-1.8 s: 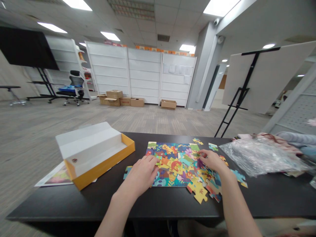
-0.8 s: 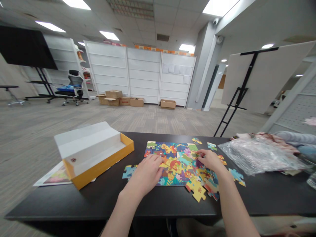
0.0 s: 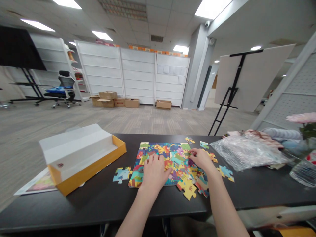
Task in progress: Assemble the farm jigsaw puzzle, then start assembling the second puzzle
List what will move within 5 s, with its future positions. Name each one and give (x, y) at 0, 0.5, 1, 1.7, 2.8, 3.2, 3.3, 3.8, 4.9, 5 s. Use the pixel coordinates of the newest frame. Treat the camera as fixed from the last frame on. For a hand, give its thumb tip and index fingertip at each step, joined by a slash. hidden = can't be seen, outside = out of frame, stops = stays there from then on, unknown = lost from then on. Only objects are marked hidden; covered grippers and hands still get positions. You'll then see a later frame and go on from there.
yellow puzzle piece with orange lion mane: hidden hidden (165, 159) (143, 156) (140, 147) (143, 147) (144, 146) (146, 146) (154, 146) (154, 146)
orange and yellow lion puzzle piece: hidden (193, 154) (181, 149) (165, 149) (158, 148) (152, 158) (151, 159) (152, 158) (155, 160) (155, 160)
left hand: (171, 168)/(164, 161) (167, 168)/(163, 162) (164, 162)/(163, 158) (144, 152)/(143, 152) (144, 148)/(137, 148) (146, 150)/(141, 146) (147, 149)/(142, 146) (149, 149)/(145, 143) (156, 154)/(150, 147) (157, 153)/(152, 148)
right hand: (192, 155)/(189, 153) (193, 153)/(190, 149) (179, 148)/(176, 149) (166, 153)/(165, 146) (155, 151)/(159, 144) (151, 155)/(154, 156) (150, 155)/(154, 157) (152, 155)/(156, 157) (156, 154)/(158, 155) (157, 154)/(159, 155)

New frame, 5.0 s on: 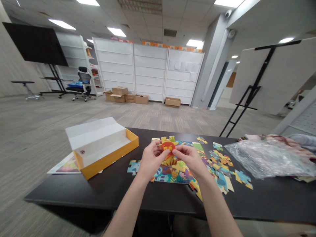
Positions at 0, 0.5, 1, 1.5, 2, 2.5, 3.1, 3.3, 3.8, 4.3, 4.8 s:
yellow puzzle piece with orange lion mane: (168, 142) (170, 144) (166, 144) (166, 146) (166, 145) (156, 140) (155, 140) (156, 140) (162, 140) (163, 141) (177, 154)
orange and yellow lion puzzle piece: (169, 157) (171, 159) (167, 160) (167, 162) (166, 161) (159, 157) (159, 157) (159, 157) (164, 158) (165, 159) (177, 171)
yellow puzzle piece with red marks: (196, 188) (196, 188) (196, 188) (199, 188) (201, 189) (179, 159) (172, 154) (172, 153) (172, 153) (172, 153) hidden
left hand: (172, 150)/(165, 144) (173, 152)/(165, 145) (170, 152)/(163, 146) (170, 154)/(163, 147) (170, 153)/(162, 146) (160, 149)/(154, 142) (159, 148)/(153, 143) (161, 149)/(154, 142) (165, 149)/(157, 142) (167, 150)/(159, 143) (181, 162)/(175, 152)
right hand: (172, 151)/(172, 152) (175, 153)/(176, 157) (200, 183)/(200, 174) (199, 194)/(203, 181) (198, 183)/(202, 180) (182, 151)/(181, 146) (178, 150)/(176, 144) (186, 153)/(185, 149) (193, 175)/(189, 163) (190, 167)/(187, 160) (194, 157)/(190, 153)

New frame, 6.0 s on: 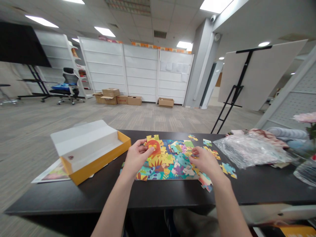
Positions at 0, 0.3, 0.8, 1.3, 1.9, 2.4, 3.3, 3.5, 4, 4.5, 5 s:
yellow puzzle piece with orange lion mane: (154, 141) (151, 139) (152, 139) (146, 140) (152, 140) (155, 142) (173, 150) (179, 152) (182, 158) (183, 162) (181, 159)
orange and yellow lion puzzle piece: (156, 157) (154, 156) (154, 156) (149, 156) (153, 158) (156, 158) (173, 167) (179, 169) (183, 174) (182, 175) hidden
blue and green puzzle piece: hidden (215, 161) (174, 146) (174, 146) (173, 146) (173, 147) (213, 150) (216, 155) (214, 157) (207, 151) hidden
left hand: (156, 148)/(149, 142) (155, 146)/(148, 141) (155, 147)/(148, 141) (150, 149)/(143, 142) (154, 148)/(148, 142) (158, 149)/(151, 143) (175, 156)/(169, 148) (180, 159)/(175, 149) (180, 161)/(179, 154) (188, 183)/(186, 165) (192, 183)/(188, 167)
right hand: (192, 157)/(193, 153) (215, 162)/(216, 159) (175, 148)/(180, 148) (175, 148)/(175, 145) (171, 147)/(175, 146) (172, 150)/(174, 146) (211, 153)/(213, 151) (216, 157)/(218, 156) (213, 159)/(215, 158) (206, 152)/(206, 150) (191, 154)/(189, 152)

